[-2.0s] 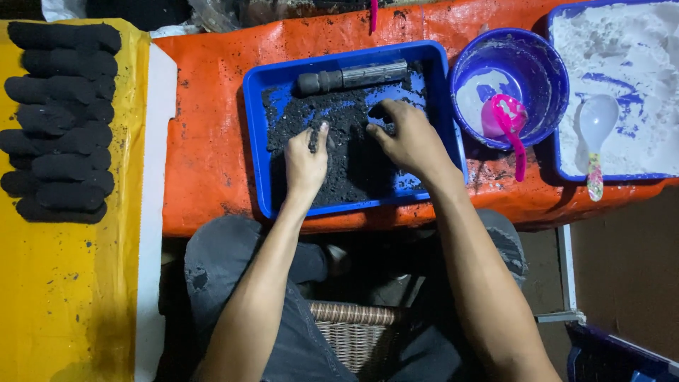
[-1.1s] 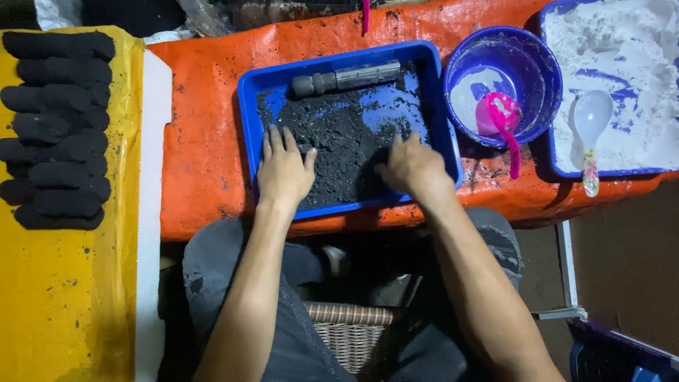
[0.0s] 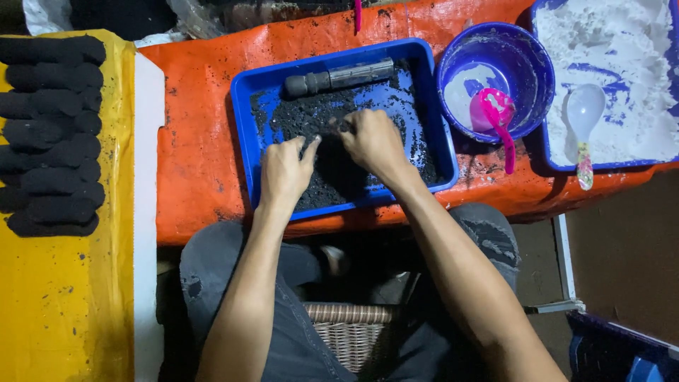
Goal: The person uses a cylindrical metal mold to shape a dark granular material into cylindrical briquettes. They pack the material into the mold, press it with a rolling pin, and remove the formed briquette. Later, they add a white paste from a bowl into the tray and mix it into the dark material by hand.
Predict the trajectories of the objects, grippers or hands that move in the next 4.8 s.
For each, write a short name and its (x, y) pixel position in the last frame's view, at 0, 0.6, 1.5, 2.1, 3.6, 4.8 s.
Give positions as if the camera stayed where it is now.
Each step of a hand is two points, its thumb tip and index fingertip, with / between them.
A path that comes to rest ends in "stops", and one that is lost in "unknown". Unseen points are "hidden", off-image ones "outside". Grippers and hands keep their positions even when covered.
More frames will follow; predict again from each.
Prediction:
purple plastic bowl: (495, 82) (495, 82) (521, 55) (301, 86) (326, 111) (316, 99)
pink plastic ladle: (495, 116) (495, 116) (520, 94) (327, 107) (338, 83) (351, 77)
dark granular mixture: (329, 151) (343, 151) (349, 149) (313, 198) stops
left hand: (318, 145)/(308, 145) (327, 151)/(308, 113) (323, 132)/(317, 125) (267, 108)/(253, 105) (279, 125)/(276, 109) (273, 119)/(282, 115)
right hand: (341, 140)/(343, 144) (421, 97)/(427, 89) (550, 106)/(564, 105) (342, 125)/(380, 115) (354, 107)/(357, 95) (371, 103)/(374, 82)

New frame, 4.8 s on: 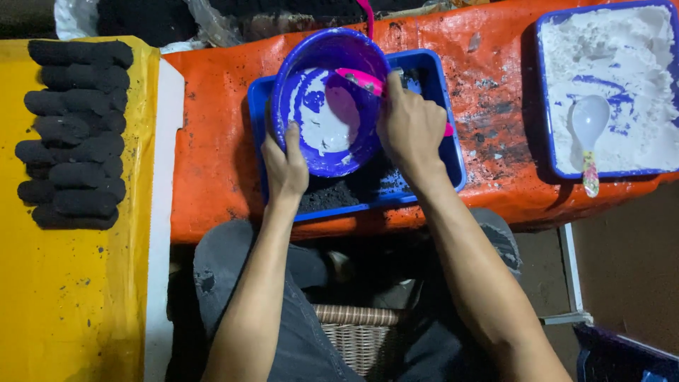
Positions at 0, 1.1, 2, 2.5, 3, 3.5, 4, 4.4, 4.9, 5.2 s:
purple plastic bowl: (333, 102) (321, 97) (321, 95) (337, 112) (323, 100) (320, 103) (336, 114) (337, 107) (333, 98) (333, 103)
pink plastic ladle: (366, 83) (351, 104) (336, 122) (334, 115) (328, 141) (354, 101) (342, 132) (336, 135) (364, 117) (362, 103)
left hand: (295, 119)/(301, 116) (288, 134)/(290, 133) (286, 133)/(285, 128) (288, 122)/(300, 130) (276, 119)/(287, 120) (269, 124)/(258, 88) (290, 135)/(265, 99) (290, 140)/(261, 104) (282, 126)/(272, 92) (291, 135)/(284, 101)
right hand: (385, 107)/(388, 87) (374, 122)/(374, 106) (363, 137)/(364, 125) (357, 125)/(355, 117) (352, 144)/(344, 134) (384, 115)/(376, 102) (363, 137)/(369, 135) (355, 139)/(347, 128) (393, 132)/(385, 115) (386, 110)/(378, 101)

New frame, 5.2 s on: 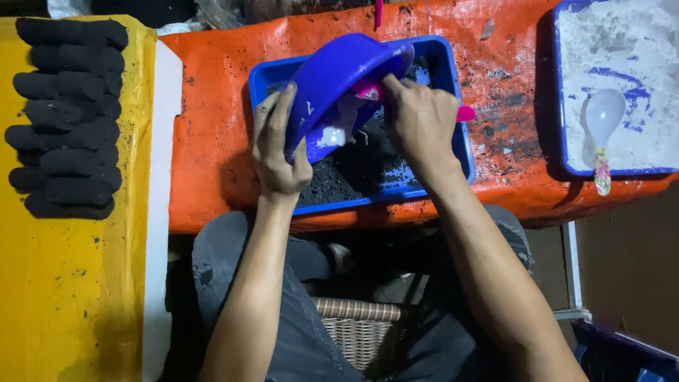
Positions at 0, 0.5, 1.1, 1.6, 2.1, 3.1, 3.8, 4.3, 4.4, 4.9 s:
purple plastic bowl: (342, 90) (345, 91) (320, 71) (294, 63) (295, 67) (346, 79) (360, 87) (351, 87) (349, 90) (345, 103)
pink plastic ladle: (370, 91) (358, 111) (362, 134) (379, 107) (380, 111) (386, 87) (392, 89) (388, 85) (380, 83) (352, 116)
left hand: (296, 124)/(289, 87) (288, 120)/(280, 86) (266, 117)/(248, 85) (245, 109)/(216, 79) (248, 107)/(217, 78) (312, 105)/(280, 81) (302, 103)/(292, 79) (296, 103)/(287, 75) (296, 106)/(285, 76) (298, 118)/(291, 84)
right hand: (396, 99)/(388, 89) (380, 126)/(380, 118) (388, 139)/(391, 130) (389, 118)/(376, 95) (379, 118)/(390, 104) (415, 98)/(410, 56) (409, 91)/(430, 45) (411, 85)/(412, 77) (401, 80)/(405, 75) (384, 120)/(367, 108)

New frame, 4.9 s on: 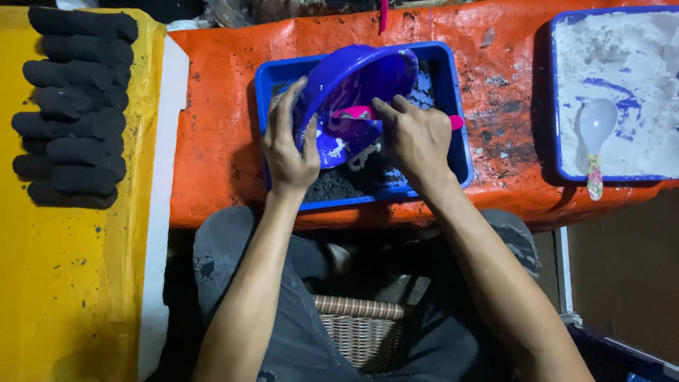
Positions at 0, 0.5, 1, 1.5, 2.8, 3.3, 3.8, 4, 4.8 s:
purple plastic bowl: (353, 101) (347, 87) (353, 89) (346, 85) (307, 65) stops
pink plastic ladle: (356, 115) (346, 126) (367, 102) (356, 127) (399, 102) (391, 107) (390, 105) (385, 116) (389, 112)
left hand: (307, 113)/(302, 80) (287, 115)/(273, 81) (294, 123)/(297, 85) (282, 114)/(278, 81) (251, 97)/(220, 73) (252, 96)/(222, 73) (247, 96)/(232, 72) (249, 93)/(229, 71) (250, 96)/(239, 74)
right hand: (388, 119)/(371, 107) (375, 133)/(361, 114) (386, 126)/(382, 107) (387, 130)/(377, 120) (380, 121)/(409, 103) (373, 115)/(398, 111) (371, 135)/(398, 100) (379, 139)/(390, 101) (400, 134)/(402, 104)

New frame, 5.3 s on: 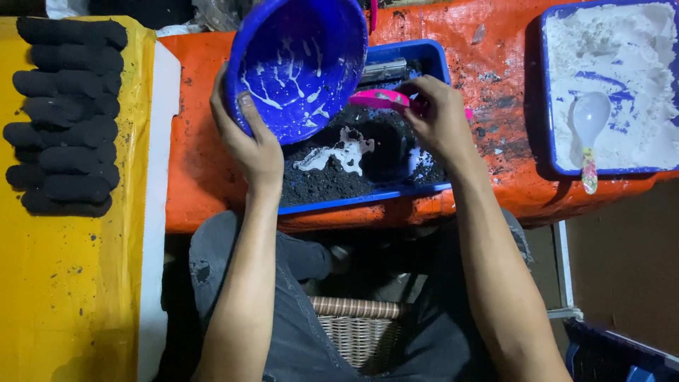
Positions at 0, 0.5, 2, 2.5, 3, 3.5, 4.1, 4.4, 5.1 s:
purple plastic bowl: (298, 64) (330, 74) (531, 59) stops
pink plastic ladle: (384, 100) (371, 88) (530, 96) (524, 94) stops
dark granular mixture: (338, 163) (338, 163) (349, 145) (337, 145) (337, 146) (346, 145) stops
left hand: (241, 98)/(223, 72) (273, 99)/(257, 74) (320, 169)/(301, 133) (322, 167)/(313, 150) (329, 149)/(321, 156) (327, 147)/(315, 138) (325, 138)/(318, 158) (319, 126)/(315, 135) (326, 127)/(321, 159)
right hand: (399, 107)/(397, 92) (371, 96)/(397, 67) (588, 71)/(606, 81) (334, 177)/(332, 124) (350, 146)/(351, 142) (366, 142)/(371, 113) (356, 125)/(371, 149) (356, 140)/(365, 130) (363, 148)/(362, 120)

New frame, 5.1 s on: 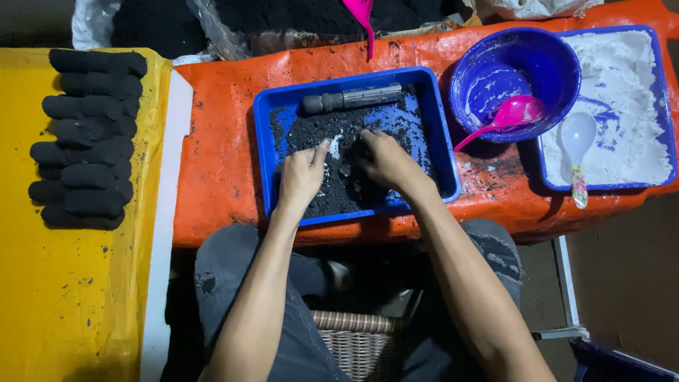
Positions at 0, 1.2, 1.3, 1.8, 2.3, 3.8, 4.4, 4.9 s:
left hand: (325, 144)/(320, 175) (315, 156)/(311, 127) (325, 157)/(306, 133) (325, 147)/(314, 132) (319, 134)/(311, 122) (342, 158)/(336, 146) (340, 152)/(330, 164) (322, 151)/(312, 125)
right hand: (360, 164)/(359, 139) (364, 146)/(362, 129) (358, 163)/(367, 120) (329, 151)/(328, 147) (325, 124)/(348, 111) (374, 147)/(377, 137) (371, 151)/(377, 134) (328, 149)/(343, 105)

